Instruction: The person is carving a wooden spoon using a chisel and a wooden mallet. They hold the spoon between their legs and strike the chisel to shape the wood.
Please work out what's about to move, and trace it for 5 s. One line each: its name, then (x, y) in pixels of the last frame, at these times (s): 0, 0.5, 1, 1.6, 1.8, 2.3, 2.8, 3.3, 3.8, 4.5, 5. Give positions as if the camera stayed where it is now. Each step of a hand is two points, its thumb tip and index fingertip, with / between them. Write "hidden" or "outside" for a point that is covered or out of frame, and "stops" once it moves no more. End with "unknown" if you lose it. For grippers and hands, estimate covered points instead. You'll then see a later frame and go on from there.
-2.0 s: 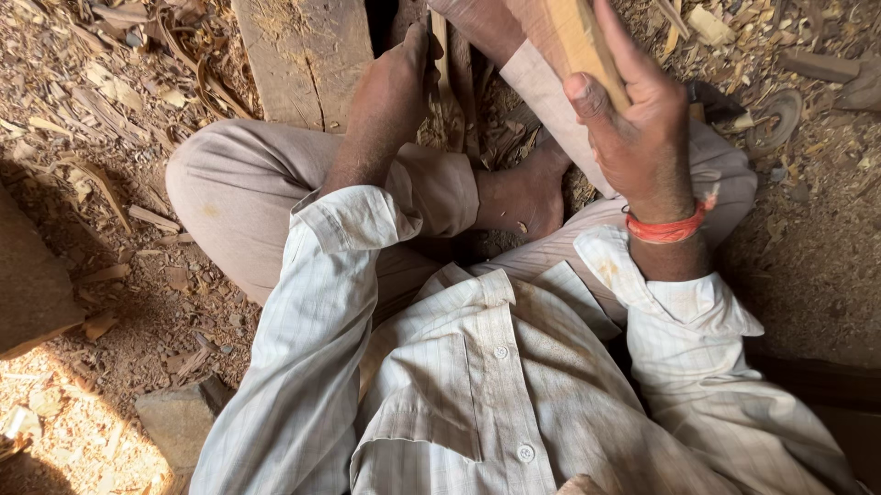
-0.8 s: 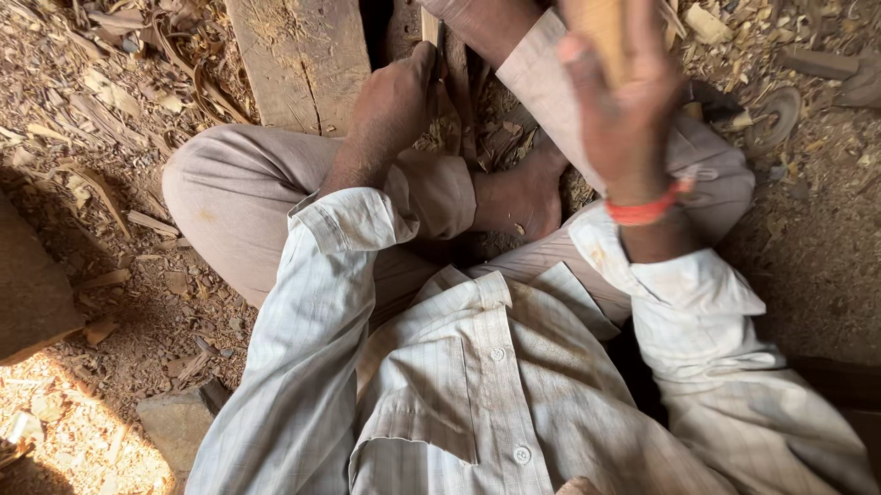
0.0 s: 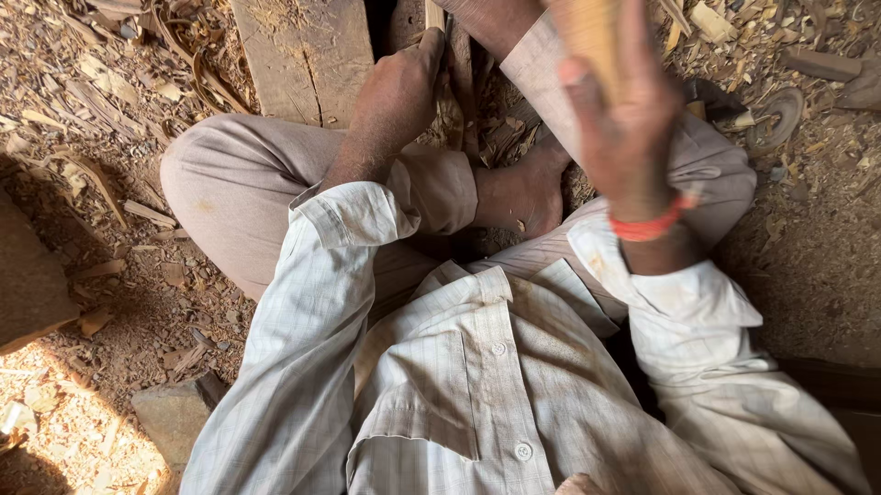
wooden mallet: (589, 30) (559, 21) (515, 28) (609, 16) (504, 22) (549, 28) (577, 36) (635, 29) (624, 5) (542, 15) outside
left hand: (438, 68)/(429, 51) (442, 64)/(434, 45) (440, 71)/(434, 51) (444, 69)/(436, 57) (438, 72)/(436, 55) (443, 79)/(439, 52) (462, 78)/(458, 62) (450, 71)/(444, 58) (448, 76)/(443, 49) (443, 76)/(442, 43) (442, 73)/(443, 53)
right hand: (556, 66)/outside (534, 60)/(554, 9) (516, 80)/(538, 3) (558, 54)/outside (522, 83)/(532, 7) (552, 72)/outside (587, 101)/(623, 19) (612, 94)/(674, 16) (606, 70)/outside (552, 77)/outside (598, 54)/outside

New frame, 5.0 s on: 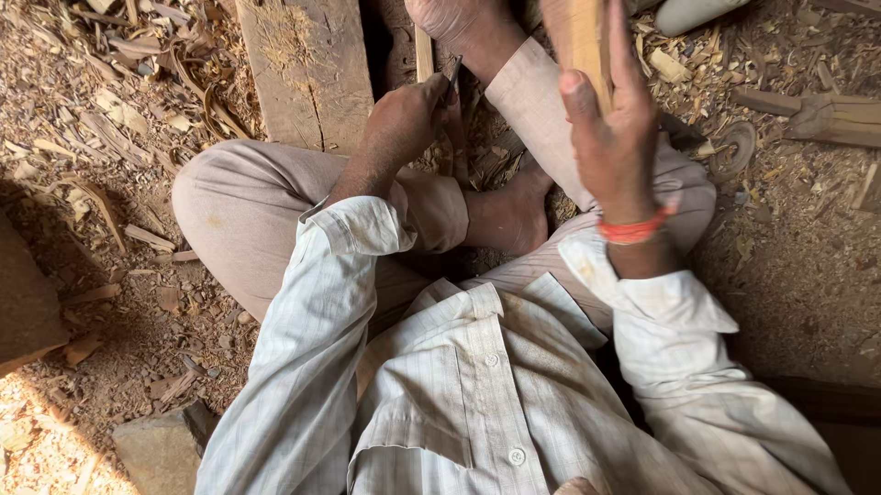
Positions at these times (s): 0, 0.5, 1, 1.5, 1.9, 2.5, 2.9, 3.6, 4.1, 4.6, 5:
wooden mallet: (581, 34) (549, 70) (566, 59) (567, 63) (567, 70) (536, 72) (550, 68) (593, 58) (546, 83) (550, 66) (513, 67)
metal chisel: (450, 83) (450, 72) (458, 85) (464, 84) (456, 80) (460, 86) (467, 81) (469, 82) (437, 90) (433, 73) (433, 64)
left hand: (439, 108)/(441, 90) (449, 99)/(446, 84) (449, 110)/(446, 85) (459, 112)/(452, 85) (457, 98)/(449, 84) (451, 109)/(454, 86) (457, 105)/(457, 86) (453, 113)/(455, 88) (434, 99)/(430, 88) (415, 98)/(417, 74) (413, 90)/(417, 73)
right hand: (577, 90)/(621, 25) (560, 134)/(585, 79) (560, 102)/(613, 36) (556, 98)/(605, 39) (569, 126)/(597, 69) (531, 130)/(568, 62) (546, 114)/(584, 52) (591, 103)/(631, 40) (556, 136)/(580, 82) (546, 112)/(588, 41) (519, 109)/(547, 43)

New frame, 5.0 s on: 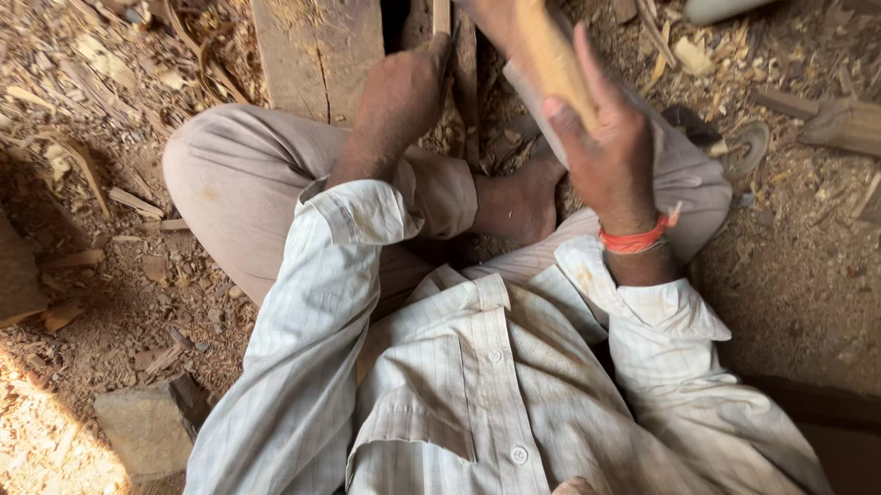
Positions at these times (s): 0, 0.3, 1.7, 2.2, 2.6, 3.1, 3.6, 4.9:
wooden mallet: (546, 55) (512, 40) (547, 48) (553, 41) (533, 45) (535, 50) (576, 44) (560, 21)
right hand: (549, 101)/(586, 32) (521, 107)/(549, 37) (535, 91)/(569, 27) (539, 68)/(566, 2) (527, 83)/(550, 6) (551, 101)/(576, 31) (548, 81)/(600, 5) (534, 32)/outside

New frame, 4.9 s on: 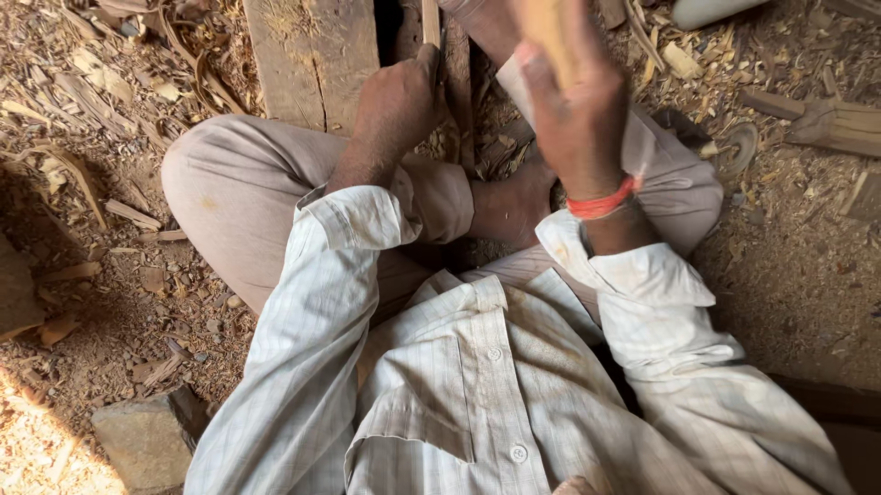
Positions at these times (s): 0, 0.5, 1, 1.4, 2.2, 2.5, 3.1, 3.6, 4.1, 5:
wooden mallet: (551, 30) (471, 52) (659, 55) (631, 83) (687, 134) (662, 125) (532, 143) (528, 136) (524, 147) (729, 106)
metal chisel: (438, 62) (431, 73) (425, 42) (440, 58) hidden hidden (351, 46) (170, 19) outside hidden
wooden spoon: (431, 33) (431, 33) (431, 33) (431, 33) (392, 106) (311, 100) (345, 92) (335, 74) (402, 57) (518, 125)
left hand: (435, 89)/(425, 66) (431, 98)/(419, 70) (439, 64)/(424, 46) (438, 74)/(437, 55) (416, 136)/(432, 108) (388, 87)/(372, 88) (352, 54)/(339, 48) (217, 3)/(176, 35) outside (578, 132)/(582, 118)
right hand: (525, 41)/outside (500, 117)/(505, 45) (679, 79)/(661, 79) (643, 92)/(647, 92) (723, 168)/(690, 172) (650, 177)/(616, 160) (551, 161)/(533, 162) (544, 160)/(527, 160) (536, 170)/(521, 173) (694, 151)/(681, 140)

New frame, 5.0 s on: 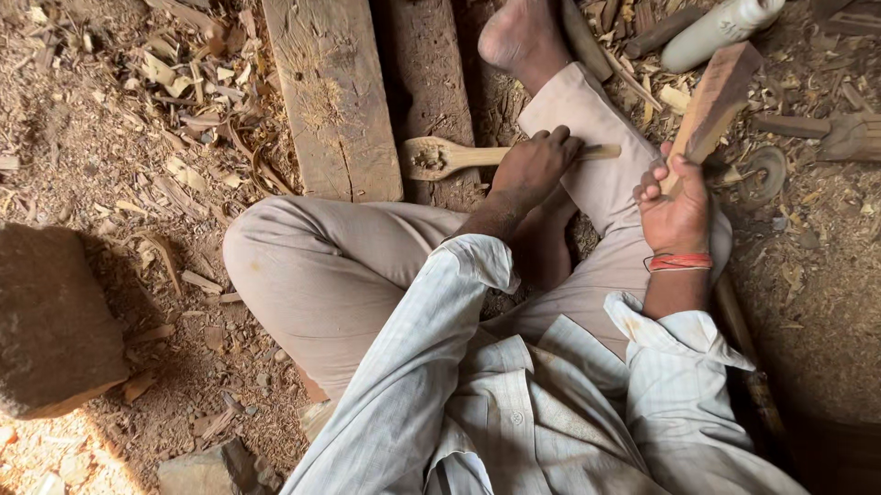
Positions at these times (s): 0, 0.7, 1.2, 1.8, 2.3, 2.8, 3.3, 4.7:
wooden mallet: (708, 117) (709, 119) (675, 114) (666, 89) (565, 125) (533, 132) (571, 131) (536, 123)
metal chisel: hidden hidden (511, 142) (484, 123) (477, 126) (469, 130) (470, 125) (474, 123)
wooden spoon: (507, 155) (519, 154) (497, 150) (489, 130) stops
left hand: (565, 156)/(569, 143) (538, 166)/(529, 139) (537, 146)/(533, 145) (510, 102)/(509, 112) (496, 97)/(496, 110) (500, 100)/(496, 110) (494, 100)/(493, 121) (501, 90)/(503, 110)
right hand: (679, 163)/(667, 154) (681, 162)/(671, 152) (637, 170)/(634, 154) (602, 157)/(602, 146) (540, 174)/(543, 176) (528, 185)/(529, 189) (545, 188)/(539, 175) (520, 182)/(531, 186)

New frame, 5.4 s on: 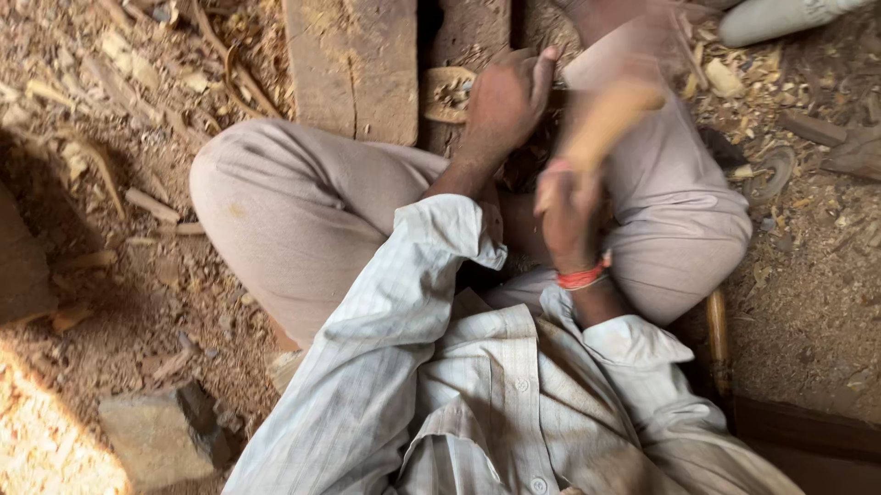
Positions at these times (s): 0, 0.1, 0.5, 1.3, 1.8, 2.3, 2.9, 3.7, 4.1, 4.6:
wooden mallet: (619, 103) (593, 101) (641, 102) (665, 97) (645, 98) (641, 106) (662, 100) (578, 106) (586, 117) (696, 124)
metal chisel: (509, 85) (507, 87) (505, 80) (518, 81) (521, 75) (514, 79) (492, 73) (503, 96) (510, 95) (512, 89)
left hand: (552, 53)/(538, 81) (553, 52)/(536, 80) (545, 51)/(532, 67) (558, 49)/(545, 73) (552, 44)/(545, 74) (555, 46)/(540, 65) (562, 61)/(544, 64) (552, 59)/(540, 68) (548, 61)/(532, 69) (547, 60)/(532, 77)
right hand: (569, 164)/(565, 166) (571, 162)/(565, 164) (596, 165)/(582, 169) (621, 161)/(608, 144) (600, 155)/(594, 156) (593, 156)/(582, 168) (625, 163)/(607, 145) (567, 171)/(561, 177) (567, 171)/(558, 178) (636, 175)/(632, 157)

